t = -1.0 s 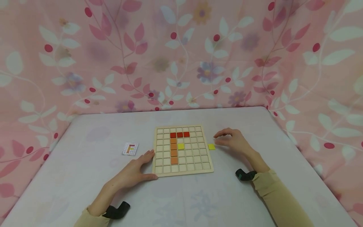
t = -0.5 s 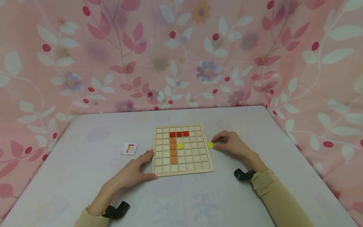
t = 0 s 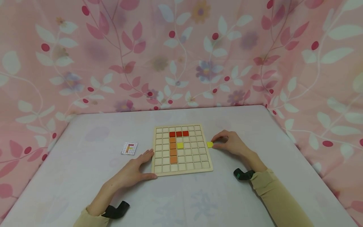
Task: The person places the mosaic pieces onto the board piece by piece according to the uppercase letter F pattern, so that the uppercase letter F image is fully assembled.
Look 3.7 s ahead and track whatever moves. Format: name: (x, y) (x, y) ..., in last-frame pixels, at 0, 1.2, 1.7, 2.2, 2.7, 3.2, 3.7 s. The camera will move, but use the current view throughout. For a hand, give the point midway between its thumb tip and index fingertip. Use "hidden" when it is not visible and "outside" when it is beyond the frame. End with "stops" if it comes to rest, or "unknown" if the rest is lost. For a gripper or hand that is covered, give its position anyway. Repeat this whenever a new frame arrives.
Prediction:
yellow square mosaic tile: (210, 145) (200, 138) (191, 138) (188, 141) (187, 144) stops
right hand: (212, 144) (203, 138) (193, 138) (189, 142) (188, 145) stops

